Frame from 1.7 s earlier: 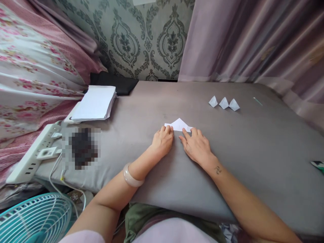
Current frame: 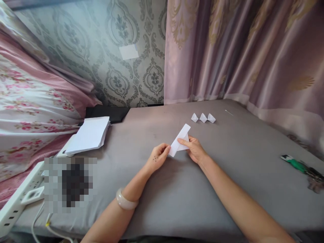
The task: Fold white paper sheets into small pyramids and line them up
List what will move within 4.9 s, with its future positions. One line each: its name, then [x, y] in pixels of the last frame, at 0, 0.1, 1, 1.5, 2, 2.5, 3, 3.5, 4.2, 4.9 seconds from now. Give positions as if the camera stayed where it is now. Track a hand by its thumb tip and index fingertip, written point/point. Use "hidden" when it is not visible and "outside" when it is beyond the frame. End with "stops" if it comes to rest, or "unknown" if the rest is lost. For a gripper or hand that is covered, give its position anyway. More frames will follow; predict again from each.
white paper folded into a hat shape: [181, 140] [181, 140] [179, 140] [174, 139] [172, 139] [171, 139] [169, 139] [169, 137] [180, 144] [178, 146]
left hand: [171, 145]/[171, 151] [172, 146]/[173, 150] [165, 141]/[166, 142] [160, 138]/[160, 138] [159, 138]/[159, 139] [158, 138]/[158, 139] [158, 138]/[156, 137] [156, 139]/[156, 139] [173, 148]/[174, 150] [176, 152]/[175, 157]
right hand: [178, 139]/[178, 138] [178, 139]/[179, 138] [188, 130]/[188, 130] [185, 133]/[187, 131] [185, 133]/[186, 133] [185, 133]/[186, 132] [182, 137]/[183, 133] [183, 136]/[182, 134] [183, 134]/[182, 129] [177, 138]/[177, 141]

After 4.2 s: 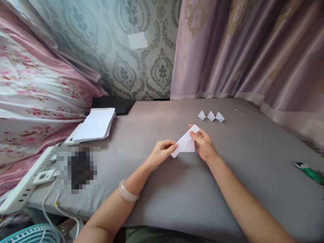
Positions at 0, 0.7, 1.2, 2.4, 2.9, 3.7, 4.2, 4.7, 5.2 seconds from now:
white paper folded into a hat shape: [186, 142] [184, 144] [172, 147] [156, 140] [159, 142] [159, 145] [159, 144] stops
left hand: [179, 145]/[179, 148] [182, 150]/[180, 155] [167, 135]/[168, 135] [154, 129]/[155, 125] [158, 131]/[159, 126] [158, 130]/[160, 127] stops
right hand: [190, 132]/[190, 127] [184, 136]/[183, 139] [171, 140]/[170, 140] [157, 133]/[155, 126] [159, 129]/[158, 128] stops

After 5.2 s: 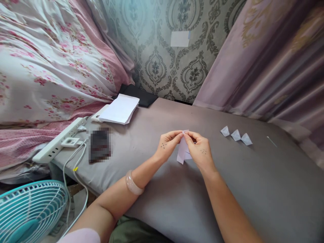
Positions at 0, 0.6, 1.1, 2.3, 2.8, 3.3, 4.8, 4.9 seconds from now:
white paper folded into a hat shape: [183, 148] [182, 151] [181, 150] [177, 148] [180, 151] [180, 151] [174, 149] [174, 151]
left hand: [185, 135]/[186, 133] [183, 133]/[186, 132] [184, 134]/[185, 132] [177, 129]/[178, 130] [180, 131]/[181, 132] [180, 133]/[179, 135] [177, 132]/[179, 132] [178, 132]/[179, 132]
right hand: [185, 134]/[182, 134] [185, 134]/[183, 132] [184, 134]/[182, 132] [181, 141]/[180, 139] [179, 139]/[180, 134] [180, 136]/[181, 133] [182, 143]/[176, 129] [183, 143]/[176, 129]

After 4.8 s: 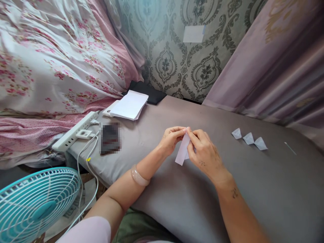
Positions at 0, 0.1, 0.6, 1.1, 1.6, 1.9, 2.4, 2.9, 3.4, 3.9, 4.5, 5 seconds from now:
white paper folded into a hat shape: [184, 148] [184, 150] [187, 148] [194, 157] [208, 174] [211, 173] [212, 169] [209, 169] [214, 169] [228, 169] [222, 167] [212, 168]
left hand: [188, 131]/[189, 131] [189, 131]/[190, 131] [191, 130]/[191, 131] [195, 138]/[192, 140] [214, 154]/[207, 153] [218, 155]/[210, 154] [215, 148]/[209, 152] [215, 150]/[208, 152] [211, 147]/[211, 151] [221, 160]/[226, 162] [224, 164]/[218, 165] [217, 151]/[214, 151]
right hand: [192, 142]/[186, 128] [193, 143]/[187, 128] [197, 131]/[191, 134] [192, 140]/[192, 143] [209, 157]/[207, 157] [212, 156]/[210, 157] [212, 154]/[210, 156] [211, 155]/[206, 154] [215, 154]/[212, 156] [214, 156]/[216, 158] [227, 157]/[222, 154] [215, 157]/[216, 153]

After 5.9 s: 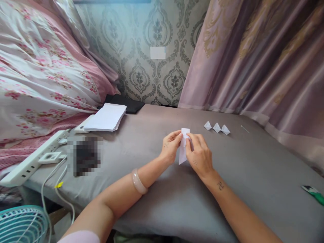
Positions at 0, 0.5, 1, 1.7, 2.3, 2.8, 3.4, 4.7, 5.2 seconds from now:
white paper folded into a hat shape: [183, 146] [175, 140] [175, 141] [178, 145] [181, 145] [182, 146] [183, 147] [177, 145] [176, 146]
left hand: [184, 134]/[184, 132] [176, 129]/[176, 125] [177, 130]/[177, 126] [181, 132]/[181, 128] [182, 132]/[183, 127] [184, 133]/[184, 129] [180, 129]/[181, 131] [175, 128]/[175, 130] [174, 127]/[175, 129]
right hand: [188, 140]/[185, 135] [179, 132]/[177, 126] [178, 132]/[175, 128] [182, 131]/[180, 128] [183, 130]/[179, 128] [182, 129]/[181, 131] [181, 130]/[178, 131] [177, 134]/[177, 131] [175, 135]/[175, 138]

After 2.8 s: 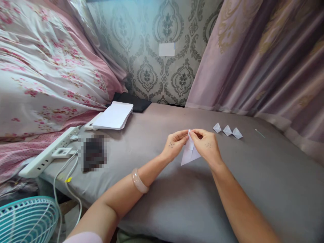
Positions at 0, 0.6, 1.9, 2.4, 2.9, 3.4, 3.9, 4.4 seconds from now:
white paper folded into a hat shape: [189, 151] [190, 151] [185, 149] [184, 149] [182, 148] [181, 147] [178, 149] [180, 150]
left hand: [192, 137]/[193, 132] [188, 132]/[189, 134] [183, 131]/[182, 132] [182, 129]/[183, 131] [183, 133]/[181, 134] [181, 133]/[180, 133] [181, 133]/[180, 134] [183, 132]/[184, 133]
right hand: [191, 132]/[189, 133] [189, 132]/[186, 133] [185, 137]/[185, 133] [183, 138]/[182, 141] [182, 138]/[183, 130] [180, 138]/[180, 130] [184, 140]/[180, 129] [189, 143]/[182, 132]

